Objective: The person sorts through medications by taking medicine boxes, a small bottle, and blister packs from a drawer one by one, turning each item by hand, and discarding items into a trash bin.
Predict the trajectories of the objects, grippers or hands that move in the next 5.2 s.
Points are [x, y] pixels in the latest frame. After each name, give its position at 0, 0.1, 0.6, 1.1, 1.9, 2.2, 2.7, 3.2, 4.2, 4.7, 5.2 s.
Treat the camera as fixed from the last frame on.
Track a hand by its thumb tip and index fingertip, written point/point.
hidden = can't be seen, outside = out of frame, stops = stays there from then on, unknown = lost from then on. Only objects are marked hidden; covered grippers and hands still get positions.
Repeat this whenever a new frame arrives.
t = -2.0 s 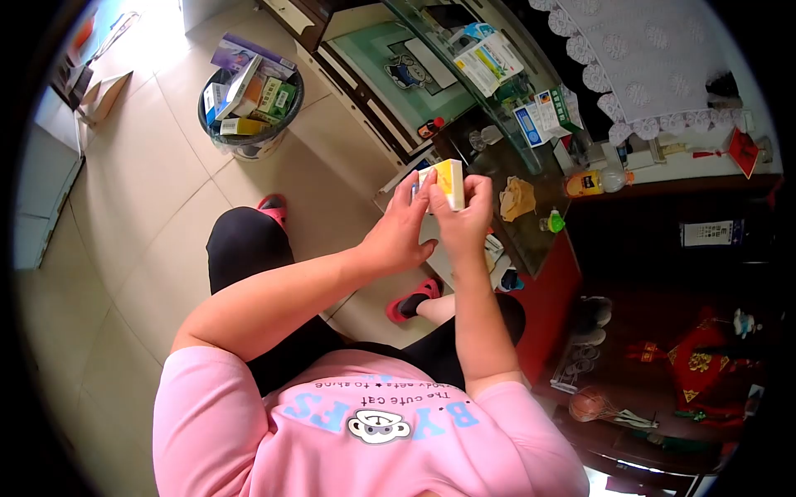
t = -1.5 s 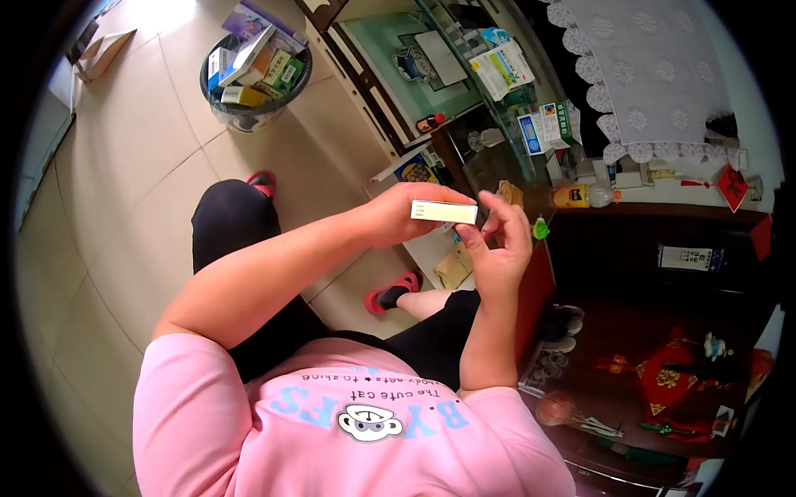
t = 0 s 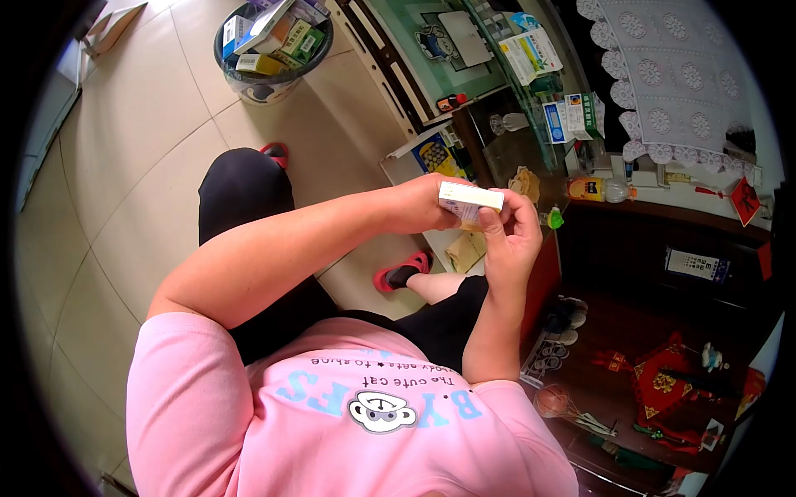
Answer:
white and yellow medicine box: [470, 203] [470, 202] [469, 202] [468, 201] outside [267, 10] [256, 12] stops
red ibuprofen box: [482, 210] [482, 210] [482, 210] [482, 210] [482, 210] [482, 210] [482, 210] [482, 210] [484, 212] [459, 196] [452, 180]
left hand: [458, 225]/[482, 206] [456, 227]/[479, 208] [455, 226]/[477, 207] [449, 228]/[475, 208] [238, 2]/outside [266, 18]/[262, 12] [432, 68]/[421, 56] [458, 158]/[451, 150] [451, 178]/[447, 168] [447, 207]/[450, 164] [474, 212]/[455, 184]
right hand: [479, 206]/[492, 194] [479, 207]/[493, 195] [478, 205]/[492, 196] [478, 205]/[491, 195] [455, 207]/[464, 187] [446, 197]/[455, 177] [420, 206]/[424, 202] [480, 209]/[492, 221] [479, 208]/[487, 216] [468, 205]/[469, 195] [480, 226]/[506, 234]

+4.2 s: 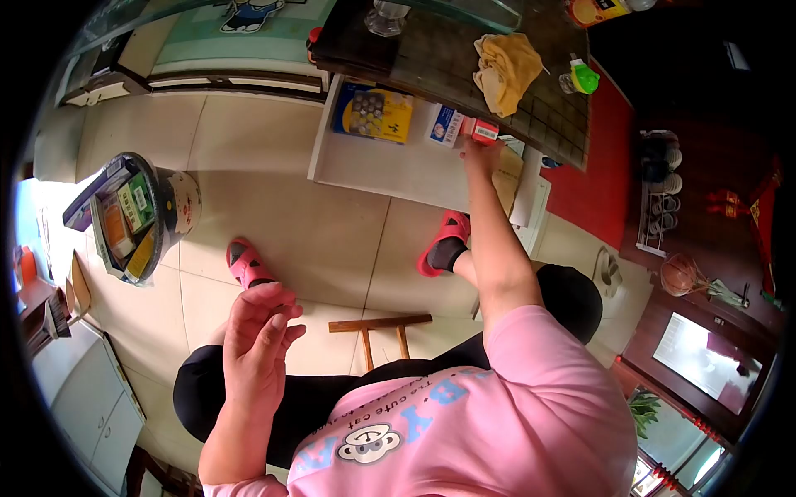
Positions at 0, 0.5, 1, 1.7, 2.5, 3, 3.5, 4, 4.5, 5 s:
red ibuprofen box: [480, 130] [368, 239] [298, 294] [307, 298] [279, 327] [312, 412] [253, 403] [265, 382] [267, 371] [263, 366]
green and white 999 medicine box: hidden hidden [502, 139] [480, 158] [565, 131] [557, 138] stops
left hand: [280, 317]/[275, 287] [326, 332]/[278, 269] [349, 346]/[312, 288] [351, 344]/[317, 287] [314, 384]/[289, 306] [350, 471]/[322, 382] [187, 386]/[263, 372] [232, 373]/[303, 352] [231, 370]/[280, 350] [212, 353]/[270, 345]
right hand: [468, 133]/[487, 135] [375, 267]/[383, 221] [484, 160]/[528, 144] [470, 179]/[497, 167] [557, 146]/[603, 144] [342, 480]/[321, 401] [313, 470]/[269, 433] [323, 445]/[280, 418] [318, 445]/[283, 380] [304, 424]/[266, 380]

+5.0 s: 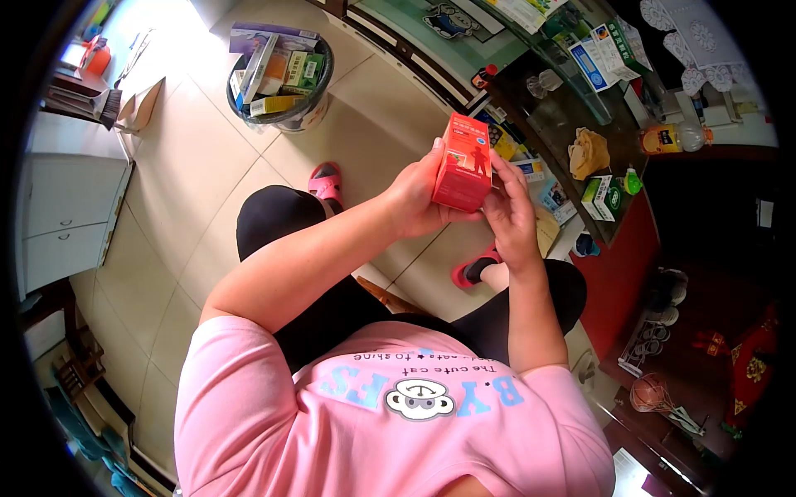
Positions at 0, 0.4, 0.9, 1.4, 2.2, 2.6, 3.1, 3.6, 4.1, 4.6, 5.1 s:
red ibuprofen box: [464, 164] [462, 165] [461, 166] [460, 167] [463, 161] [461, 162] [460, 162] [458, 162] [465, 168] [479, 205] [486, 195]
left hand: [439, 137]/[477, 157] [435, 142]/[476, 162] [437, 141]/[476, 162] [431, 141]/[473, 161] [435, 131]/[479, 147] [435, 131]/[474, 147] [436, 131]/[474, 147] [437, 132]/[475, 149] [443, 135]/[481, 155] [476, 165]/[502, 192] [480, 182]/[504, 185]
right hand: [487, 195]/[494, 153] [484, 192]/[489, 154] [483, 192]/[488, 153] [483, 193]/[486, 155] [489, 212]/[494, 176] stops

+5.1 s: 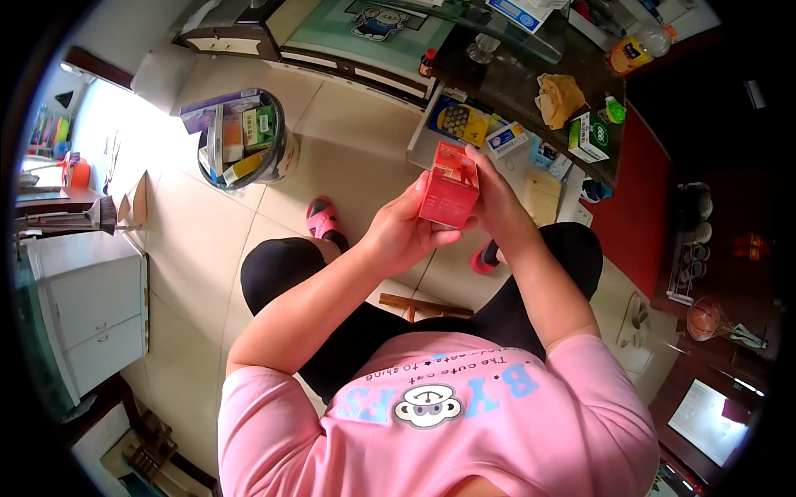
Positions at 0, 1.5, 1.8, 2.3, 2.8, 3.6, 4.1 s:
red ibuprofen box: [451, 185] outside outside outside stops
white, blue and orange capsule box: [506, 139] [506, 139] [506, 139] [506, 139] [506, 139] [512, 131] [486, 154]
left hand: [423, 181]/[453, 173] [376, 161]/[401, 159] [367, 156]/[394, 153] [352, 152]/[382, 150] [385, 146]/[405, 148] [384, 143]/[404, 144] [388, 146]/[398, 146]
right hand: [476, 147]/[443, 157] outside outside outside [501, 180]/[510, 182] [511, 134]/[509, 136] [498, 158]/[498, 157]

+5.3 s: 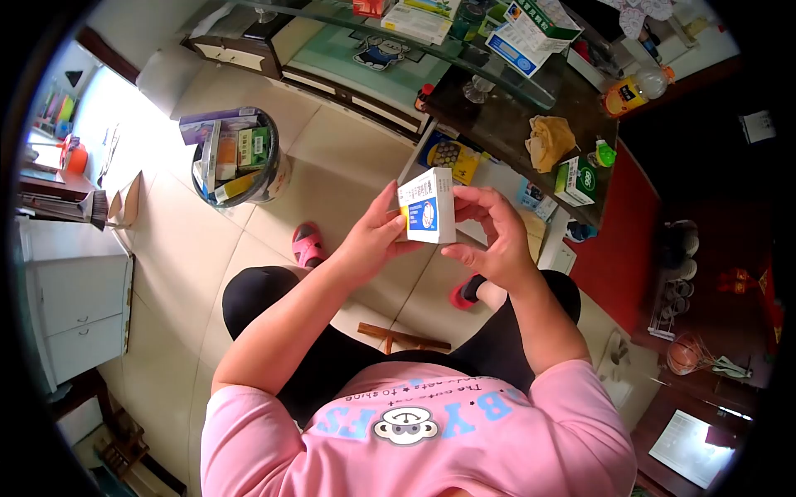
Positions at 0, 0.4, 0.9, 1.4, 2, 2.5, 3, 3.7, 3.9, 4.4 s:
white, blue and orange capsule box: [427, 206] [439, 229] [434, 232] [348, 255] [311, 261] [327, 257] [321, 262] [349, 235] [369, 215] [362, 231]
left hand: [406, 215]/[403, 187] [423, 239]/[437, 210] [428, 241]/[408, 187] [405, 243]/[401, 229] [379, 244]/[373, 234] [390, 243]/[381, 232] [386, 247]/[384, 235] [392, 249]/[394, 232] [380, 235]/[384, 225] [332, 193]/[352, 187]
right hand: [440, 254]/[456, 188] [431, 268]/[455, 186] [431, 246]/[434, 208] [377, 247]/[365, 234] [327, 255]/[335, 238] [337, 255]/[345, 237] [339, 256]/[346, 237] [364, 222]/[376, 198] [425, 179]/[423, 163] [439, 228]/[429, 214]

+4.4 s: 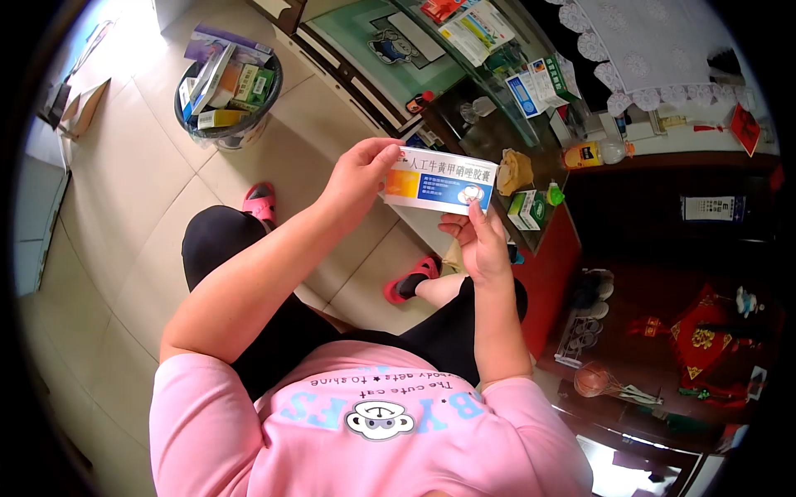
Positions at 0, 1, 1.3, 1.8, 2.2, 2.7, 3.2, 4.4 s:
white, blue and orange capsule box: [439, 181] [440, 179] [439, 178] [440, 179] [441, 179] [426, 191] [413, 191] [410, 196]
left hand: [394, 145]/[404, 148] [383, 138]/[401, 146] [384, 138]/[400, 146] [385, 143]/[398, 149] [387, 147]/[398, 150] [415, 193]/[414, 169] [406, 214]/[416, 200] [409, 222]/[417, 214]
right hand: [475, 202]/[461, 191] [492, 200]/[464, 192] [491, 198]/[463, 192] [493, 200]/[463, 193] [492, 199]/[467, 188] [427, 202]/[434, 176] [409, 200]/[417, 177] [403, 202]/[412, 181]

